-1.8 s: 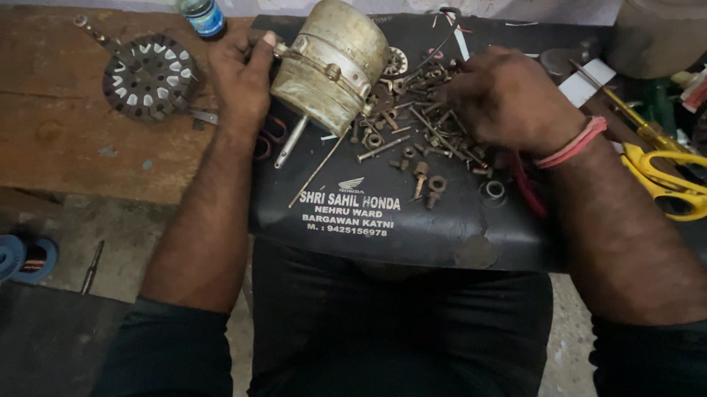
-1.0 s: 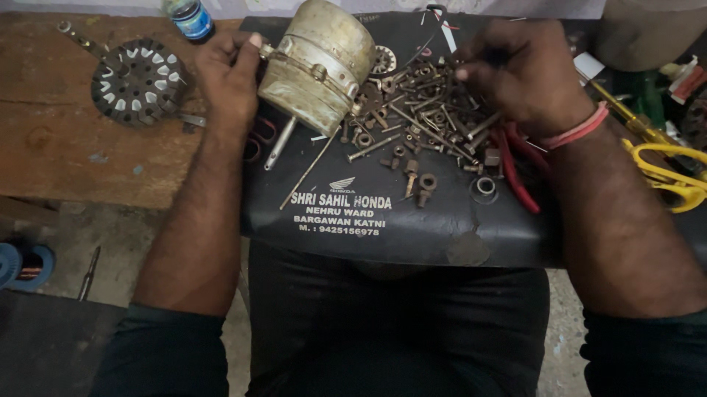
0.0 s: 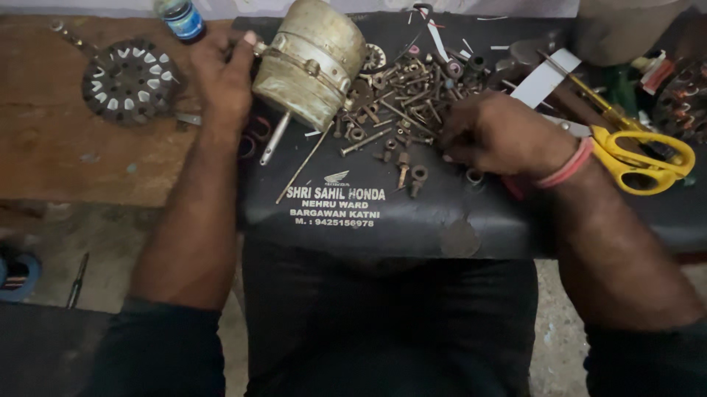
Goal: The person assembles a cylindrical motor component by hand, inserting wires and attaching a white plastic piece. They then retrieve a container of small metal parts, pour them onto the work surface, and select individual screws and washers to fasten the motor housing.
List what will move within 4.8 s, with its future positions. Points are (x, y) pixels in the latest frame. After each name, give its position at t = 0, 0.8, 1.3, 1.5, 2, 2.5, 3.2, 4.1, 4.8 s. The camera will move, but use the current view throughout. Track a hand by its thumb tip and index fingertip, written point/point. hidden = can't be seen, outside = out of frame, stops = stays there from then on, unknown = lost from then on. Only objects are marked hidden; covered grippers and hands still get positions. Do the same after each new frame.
cylindrical metal motor with shaft and cord: (309, 64) (310, 58) (311, 63) (310, 63) (295, 51) (274, 48) (299, 57) (306, 67) (304, 71)
small metal nut: hidden hidden (397, 73) (370, 23) (381, 35) (380, 50) (379, 58) (363, 50) (342, 69)
left hand: (250, 37)/(253, 43) (251, 32)/(254, 41) (252, 38)/(255, 46) (249, 36)/(252, 42) (356, 121)/(325, 26) (308, 66)/outside (259, 22)/(283, 2) (315, 46)/(285, 3) (311, 48)/(281, 6)
right hand: (450, 158)/(441, 147) (450, 162)/(455, 140) (402, 77)/(406, 72) (374, 29)/(372, 18) (383, 52)/(389, 26) (381, 58)/(384, 43) (387, 65)/(366, 9) (372, 55)/(374, 46) (349, 70)/(359, 58)

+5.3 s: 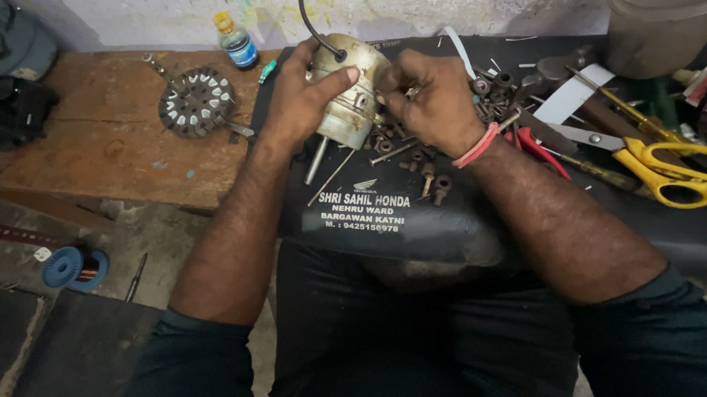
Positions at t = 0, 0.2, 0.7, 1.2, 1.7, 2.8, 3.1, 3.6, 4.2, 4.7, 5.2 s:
right hand: (385, 91)/(394, 84) (382, 87)/(387, 82) (381, 89)/(381, 84) (377, 86)/(385, 84) (380, 97)/(384, 85) (372, 81)/(385, 83) (381, 91)/(388, 75) (377, 81)/(387, 76) (374, 81)/(385, 76) (389, 91)/(382, 80) (386, 94)/(388, 78)

